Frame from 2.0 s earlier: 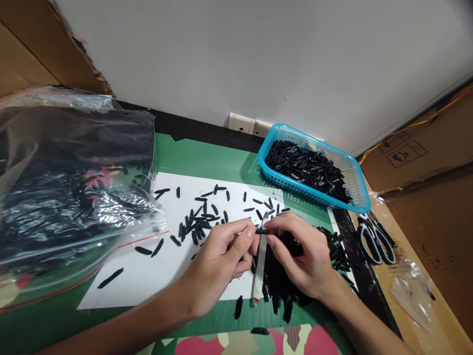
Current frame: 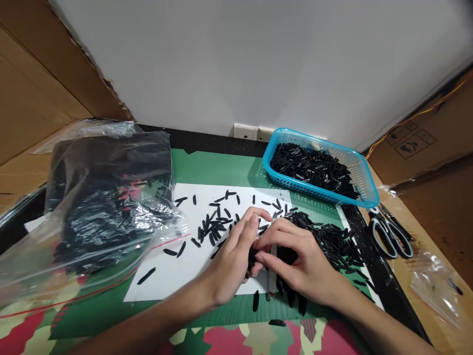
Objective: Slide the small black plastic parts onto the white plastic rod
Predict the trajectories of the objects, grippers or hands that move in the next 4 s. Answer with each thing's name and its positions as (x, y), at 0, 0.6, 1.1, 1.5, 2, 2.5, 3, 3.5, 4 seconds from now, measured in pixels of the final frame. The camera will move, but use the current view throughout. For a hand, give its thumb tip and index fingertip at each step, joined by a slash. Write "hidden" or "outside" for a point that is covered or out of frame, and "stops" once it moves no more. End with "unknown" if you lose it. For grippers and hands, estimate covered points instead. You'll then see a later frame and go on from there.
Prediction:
left hand: (260, 213)/(271, 223) (267, 220)/(264, 241) (268, 219)/(265, 239) (271, 224)/(267, 240) (269, 217)/(261, 241) (267, 215)/(262, 240) (263, 216)/(261, 239) (268, 217)/(260, 239) (270, 220)/(260, 244)
right hand: (259, 255)/(255, 255) (274, 230)/(275, 233) (275, 226)/(274, 229) (274, 229)/(273, 230) (275, 231)/(272, 226) (274, 228)/(272, 227) (274, 232)/(271, 231) (276, 230)/(272, 228) (281, 231)/(271, 235)

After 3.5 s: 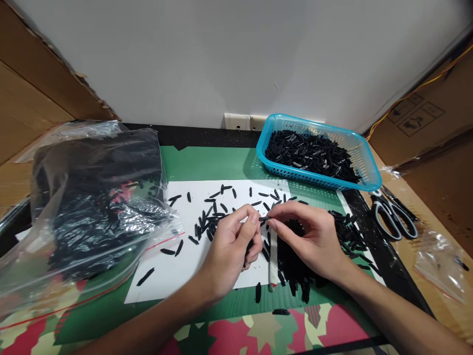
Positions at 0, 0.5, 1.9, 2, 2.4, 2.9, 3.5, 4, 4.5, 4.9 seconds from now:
small black plastic part: (264, 219) (265, 220) (268, 221) (270, 220) (272, 219) (271, 219) (270, 222) (272, 232) (270, 232) (266, 227)
left hand: (262, 210)/(256, 233) (265, 213)/(257, 238) (263, 217)/(261, 235) (262, 217)/(262, 235) (264, 220)/(267, 230) (264, 219)/(261, 220) (265, 221)/(259, 228) (260, 236)/(266, 242) (264, 233)/(263, 245) (258, 225)/(259, 228)
right hand: (272, 222)/(268, 221) (277, 224)/(267, 228) (275, 224)/(277, 226) (275, 225)/(276, 223) (277, 224)/(280, 222) (276, 225)/(278, 219) (278, 225)/(275, 228) (279, 231)/(278, 236) (275, 227)/(277, 237) (273, 228)/(273, 233)

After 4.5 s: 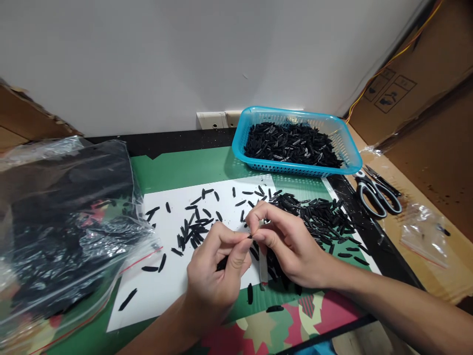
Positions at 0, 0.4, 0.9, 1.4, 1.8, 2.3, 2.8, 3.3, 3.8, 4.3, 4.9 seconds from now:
small black plastic part: (250, 237) (245, 232) (244, 228) (247, 228) (250, 224) (253, 228) (256, 233) (251, 230) (248, 227) (248, 231) (250, 234)
left hand: (244, 238)/(245, 250) (238, 231)/(239, 234) (237, 227)/(240, 228) (240, 231)/(245, 234) (242, 234)/(252, 233) (245, 238)/(256, 233) (248, 244)/(258, 242) (247, 241)/(256, 243) (239, 239)/(249, 230) (240, 242)/(253, 236) (241, 244)/(252, 238)
right hand: (253, 231)/(257, 241) (251, 233)/(251, 238) (248, 240)/(247, 228) (256, 233)/(251, 233) (260, 227)/(254, 226) (263, 228)/(257, 234) (259, 229)/(258, 238) (257, 226)/(256, 234) (254, 229)/(255, 233) (255, 232)/(249, 234) (255, 234)/(251, 237)

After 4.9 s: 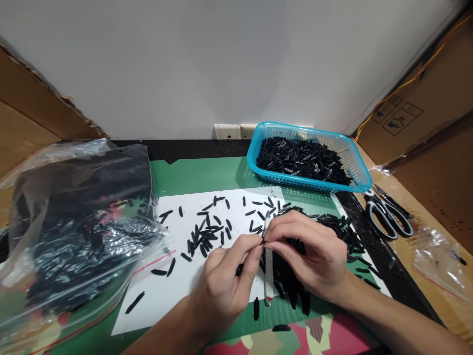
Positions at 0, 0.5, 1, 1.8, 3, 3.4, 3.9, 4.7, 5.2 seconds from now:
small black plastic part: (263, 243) (267, 244) (269, 244) (267, 243) (273, 248) (268, 238) (265, 238) (262, 238) (267, 241)
left hand: (253, 252)/(265, 247) (258, 254)/(270, 257) (260, 250)/(272, 255) (255, 253)/(267, 246) (258, 258)/(273, 260) (255, 249)/(268, 242) (260, 247)/(266, 241) (258, 245)/(267, 241) (259, 248)/(272, 241)
right hand: (270, 243)/(267, 246) (270, 236)/(269, 247) (269, 237)/(273, 245) (273, 243)/(269, 246) (275, 245)/(276, 253) (282, 228)/(277, 229) (272, 237)/(268, 235) (276, 239)/(270, 239) (277, 240)/(271, 242)

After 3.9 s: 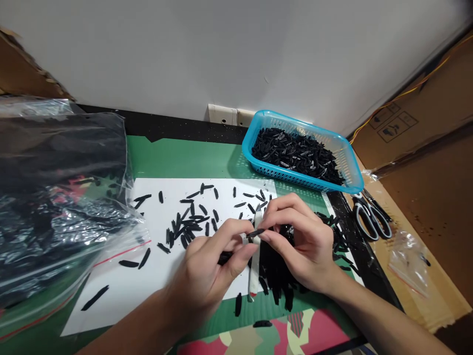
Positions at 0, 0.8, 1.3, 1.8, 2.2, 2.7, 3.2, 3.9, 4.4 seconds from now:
small black plastic part: (255, 234) (252, 234) (256, 238) (259, 242) (261, 244) (263, 243) (256, 239) (260, 230) (260, 227)
left hand: (248, 244)/(255, 237) (246, 241)/(256, 237) (247, 244)/(261, 238) (248, 249)/(262, 249) (250, 250)/(263, 254) (250, 250)/(266, 250) (241, 243)/(257, 242) (246, 239)/(262, 228) (251, 240)/(257, 223)
right hand: (263, 233)/(259, 231) (267, 236)/(262, 236) (267, 237)/(262, 239) (267, 238)/(265, 247) (265, 243)/(270, 250) (267, 247)/(274, 252) (267, 240)/(267, 241) (266, 235)/(264, 258) (259, 232)/(266, 254)

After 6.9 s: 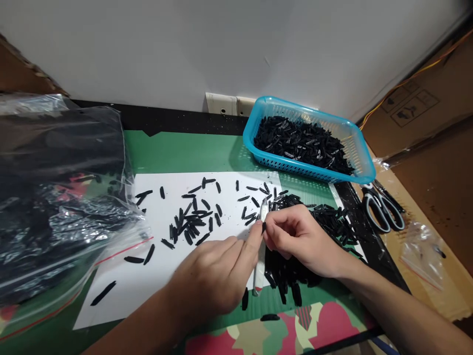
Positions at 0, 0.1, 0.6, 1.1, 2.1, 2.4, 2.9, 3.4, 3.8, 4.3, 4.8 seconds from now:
small black plastic part: (264, 226) (266, 225) (256, 217) hidden hidden hidden hidden hidden hidden hidden hidden
small black plastic part: hidden hidden hidden hidden hidden hidden hidden (250, 239) (252, 226) (257, 220) (257, 218)
handful of black plastic parts: hidden hidden hidden (224, 253) (236, 258) (238, 253) (237, 255) (235, 258) (226, 265) (226, 262) (230, 262)
left hand: (255, 250)/(261, 226) (251, 245)/(260, 224) (245, 228)/(259, 220) (233, 198)/(256, 197) (252, 211)/(259, 204) (257, 213)/(263, 207) (256, 211)/(263, 215) (251, 209)/(261, 214) (242, 209)/(251, 229) (251, 215)/(248, 237) (257, 220)/(248, 233)
right hand: (263, 237)/(284, 250) (261, 232)/(282, 245) (263, 220)/(259, 219) (308, 178)/(304, 168) (250, 245)/(240, 251) (254, 239)/(246, 241) (251, 246)/(245, 247) (252, 239)/(254, 243) (257, 222)/(258, 227) (272, 217)/(265, 222) (267, 215)/(263, 218)

